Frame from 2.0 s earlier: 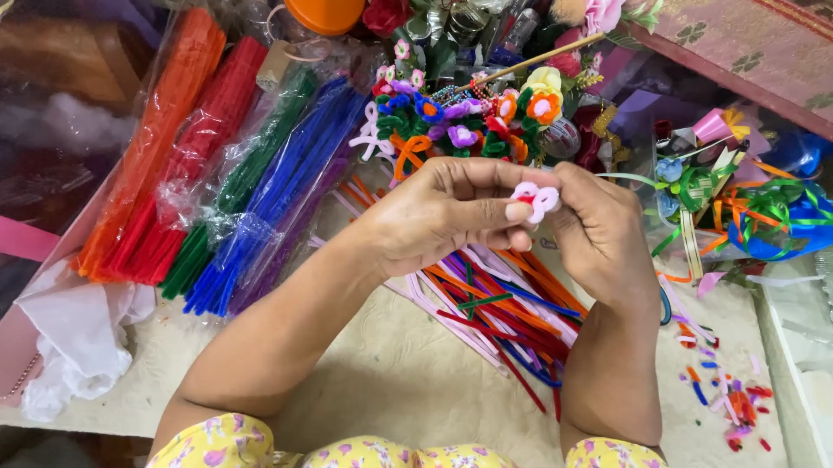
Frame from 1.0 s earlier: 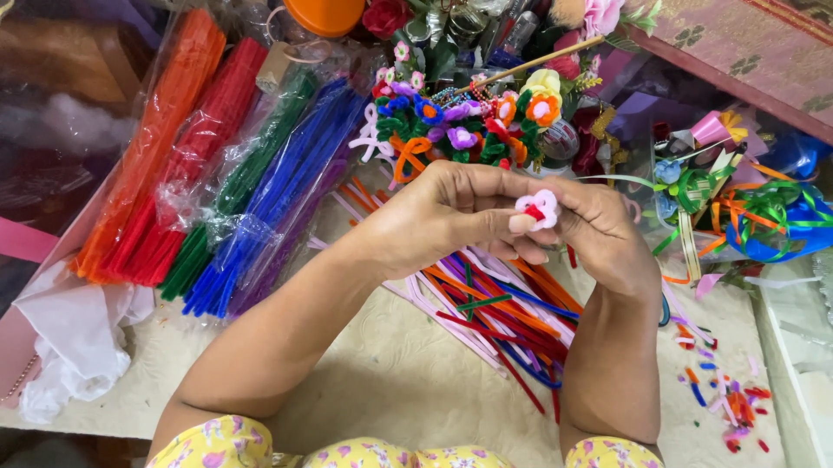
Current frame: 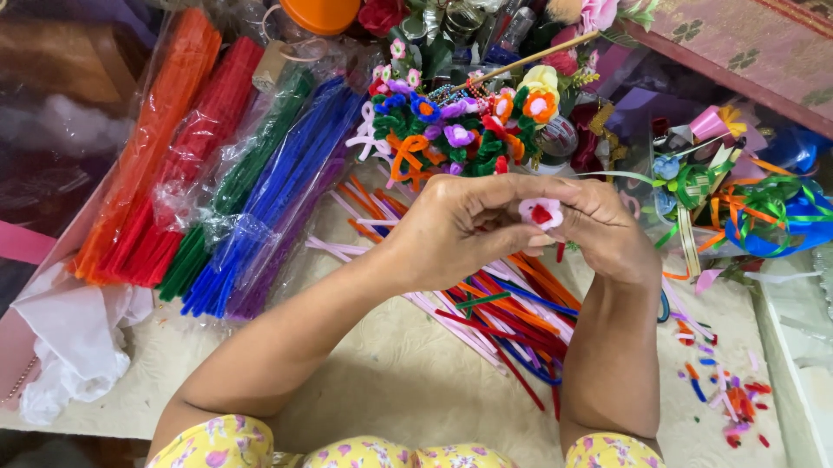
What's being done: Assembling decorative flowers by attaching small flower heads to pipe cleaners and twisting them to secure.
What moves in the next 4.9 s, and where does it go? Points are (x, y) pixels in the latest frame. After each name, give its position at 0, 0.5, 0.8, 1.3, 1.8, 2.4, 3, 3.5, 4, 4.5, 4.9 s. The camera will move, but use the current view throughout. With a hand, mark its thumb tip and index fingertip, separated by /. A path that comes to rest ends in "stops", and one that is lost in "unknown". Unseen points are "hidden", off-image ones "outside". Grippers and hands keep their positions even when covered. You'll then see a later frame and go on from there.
pink pipe-cleaner flower with red center: (540, 213) (542, 210) (550, 224) (529, 238) (544, 231) (549, 234) (556, 233) (547, 245) (536, 244) (536, 217) (537, 223)
left hand: (546, 240)/(572, 191) (552, 232)/(560, 194) (547, 240)/(561, 194) (551, 256)/(553, 239) (543, 235)/(559, 214) (545, 248)/(526, 237) (552, 251)/(524, 244) (554, 240)/(543, 235) (512, 229)/(513, 245) (531, 202)/(520, 226) (537, 205)/(541, 215)
right hand: (550, 213)/(519, 201) (553, 213)/(526, 191) (557, 230)/(537, 224) (535, 256)/(539, 218) (547, 231)/(526, 220) (575, 243)/(573, 241) (574, 235)/(568, 241) (569, 241)/(569, 251) (560, 234)/(557, 241) (564, 223)/(563, 223) (555, 226)/(559, 229)

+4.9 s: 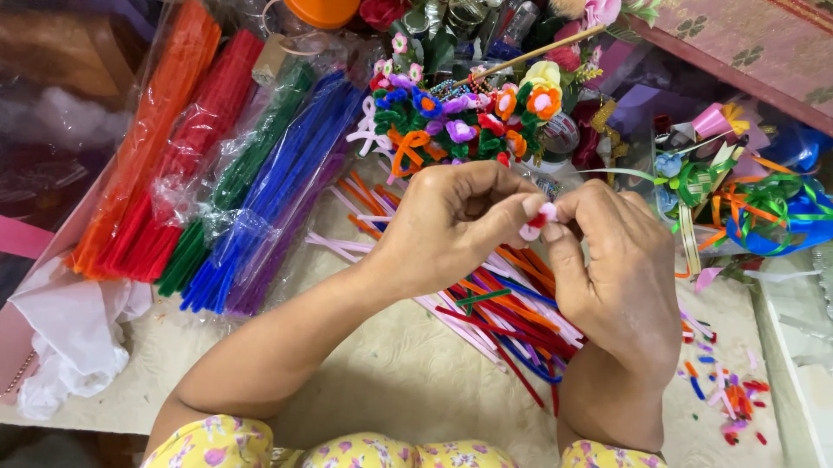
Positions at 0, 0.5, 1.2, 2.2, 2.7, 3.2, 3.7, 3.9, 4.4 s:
pink pipe-cleaner flower with red center: (538, 220) (537, 208) (523, 185) (527, 182) (533, 194) (462, 215) (450, 215) stops
scissors with blue and black handles: (660, 301) (660, 301) (660, 301) (660, 301) (660, 301) (624, 271) (627, 271) (657, 284) (556, 352)
left hand: (538, 201)/(542, 211) (541, 212)/(537, 210) (516, 185)/(536, 174) (530, 204)/(538, 205) (531, 207)/(540, 205) (474, 229)/(472, 228) (461, 226)/(459, 220) (460, 226)/(458, 219) (456, 219)/(454, 218)
right hand: (556, 223)/(559, 226) (552, 218)/(555, 222) (542, 202)/(535, 210) (535, 218)/(502, 211) (592, 257)/(584, 266) (643, 306)/(646, 298) (637, 300)/(672, 292) (671, 322)/(708, 311) (579, 421)/(525, 371)

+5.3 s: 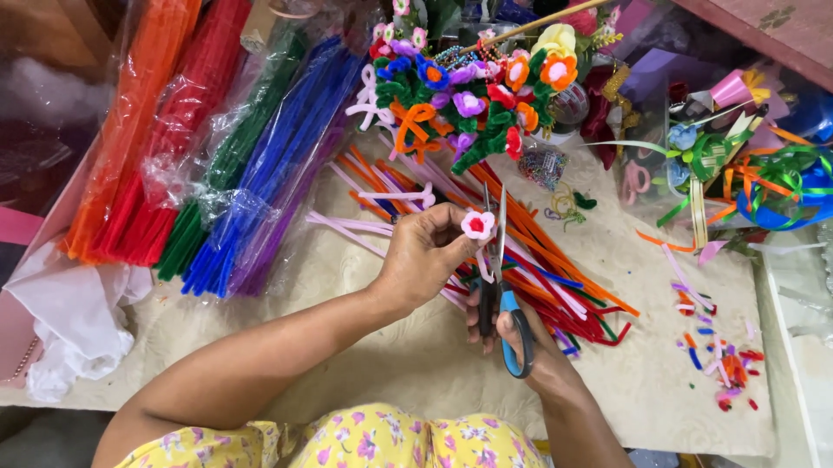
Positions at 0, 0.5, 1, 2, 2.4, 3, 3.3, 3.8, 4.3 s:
pink pipe-cleaner flower with red center: (478, 225) (480, 232) (477, 232) (473, 210) (458, 243) (452, 276) stops
scissors with blue and black handles: (497, 283) (500, 287) (498, 288) (629, 246) (625, 236) stops
red pipe cleaner: hidden hidden hidden hidden hidden hidden hidden (619, 220) (681, 172)
left hand: (486, 236)/(481, 233) (490, 242)/(484, 243) (488, 242)/(482, 241) (479, 230)/(474, 223) (455, 259)/(443, 250) (461, 221)/(461, 211) (464, 218)/(467, 215) (541, 215)/(557, 156) (520, 225)/(522, 225)
right hand: (505, 315)/(467, 304) (498, 311)/(474, 317) (493, 310)/(479, 327) (608, 259)/(632, 283) (613, 255)/(652, 273) (538, 254)/(536, 235) (491, 247)/(497, 243) (627, 185)/(625, 194) (789, 149)/(783, 134)

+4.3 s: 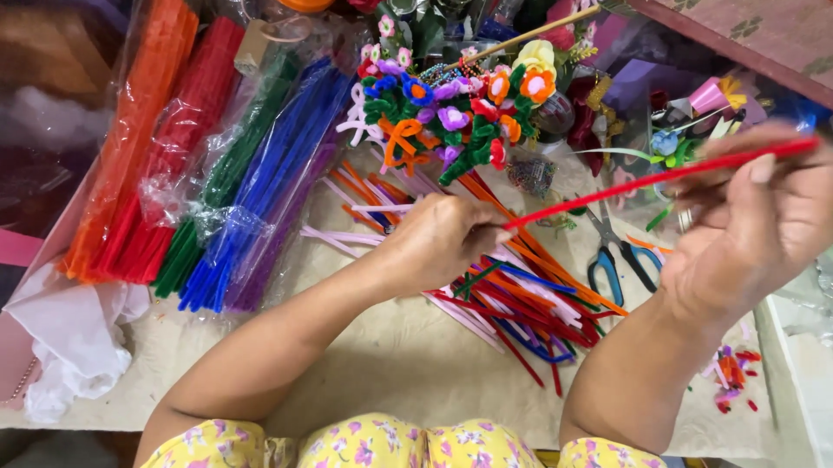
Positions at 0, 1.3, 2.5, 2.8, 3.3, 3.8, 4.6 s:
red pipe cleaner: (657, 179) (545, 202) (509, 206) (517, 228) (520, 213) (514, 214) (505, 205)
left hand: (507, 234)/(510, 234) (497, 187)/(503, 174) (499, 187)/(504, 190) (495, 241)/(488, 231) (504, 202)/(504, 202) (506, 192)/(493, 205) (504, 185)/(500, 201)
right hand: (755, 155)/(749, 141) (547, 211)/(538, 185) (530, 217)/(524, 229) (548, 231)/(520, 221) (539, 222)/(525, 214) (535, 224)/(522, 229) (521, 213)/(519, 240)

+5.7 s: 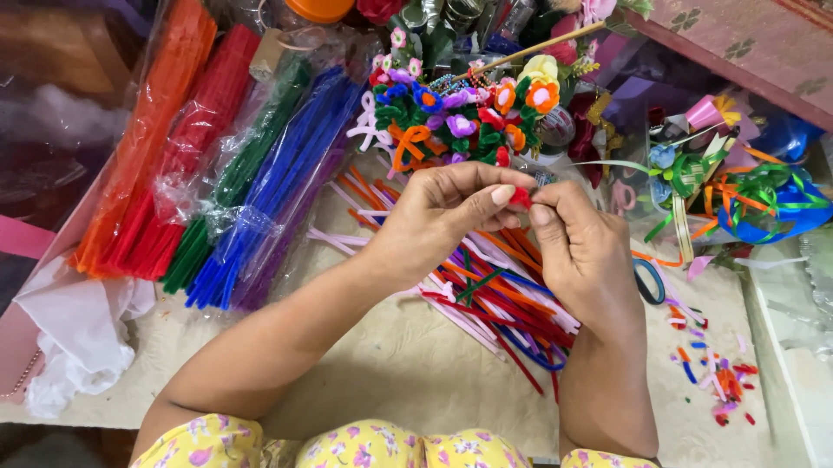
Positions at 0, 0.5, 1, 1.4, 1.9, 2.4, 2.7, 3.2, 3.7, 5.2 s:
red pipe cleaner: (519, 199) (514, 240) (516, 244) (507, 235) (566, 197) (566, 193) (570, 196) (583, 234) (597, 220) (575, 248)
pink pipe-cleaner flower head: hidden hidden hidden hidden hidden (487, 240) (535, 202) (538, 203) (536, 222) (526, 219)
left hand: (514, 189)/(531, 180) (515, 229)/(524, 221) (524, 232)/(530, 227) (517, 221)/(518, 227) (487, 238)/(491, 236) (488, 220)/(488, 231) (524, 213)/(520, 213) (520, 223)/(535, 214) (505, 222)/(540, 206) (512, 228)/(527, 200)
right hand: (545, 204)/(532, 215) (527, 219)/(518, 232) (527, 219)/(522, 239) (520, 223)/(511, 240) (580, 203)/(574, 211) (581, 202)/(573, 202) (575, 201)/(568, 205) (546, 218)/(541, 222) (549, 224)/(542, 233) (540, 220)/(539, 223)

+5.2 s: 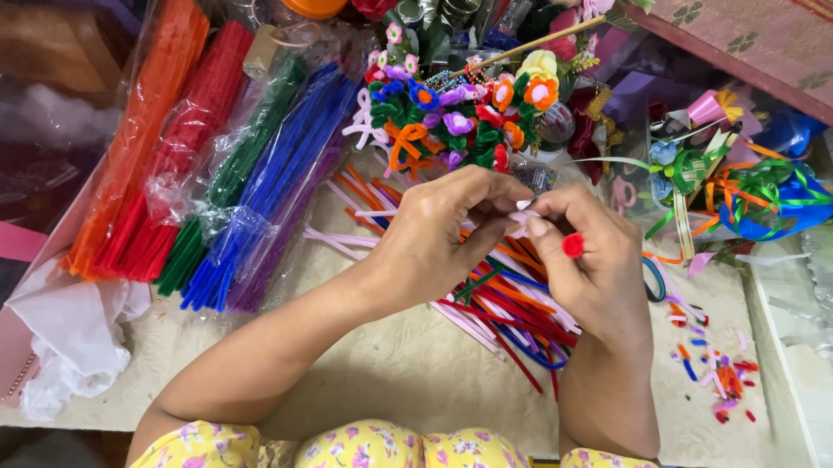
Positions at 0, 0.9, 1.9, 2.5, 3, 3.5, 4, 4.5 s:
red pipe cleaner: (573, 246) (585, 214) (511, 230) (510, 237) (528, 211) (496, 219) (500, 208) (504, 223)
pink pipe-cleaner flower head: (523, 217) (521, 206) (504, 223) (505, 207) (506, 194) (504, 217) (508, 213) (506, 224)
left hand: (509, 226)/(524, 198) (511, 212)/(512, 204) (504, 215)/(515, 218) (517, 243)/(519, 188) (500, 200)/(509, 174) (504, 210)/(507, 206) (497, 217)/(525, 196) (504, 237)/(528, 221)
right hand: (537, 218)/(537, 221) (540, 222)/(547, 181) (536, 219)/(514, 195) (526, 227)/(533, 204) (522, 211)/(521, 185) (511, 209)/(503, 210) (510, 212)/(533, 240) (526, 231)/(521, 242)

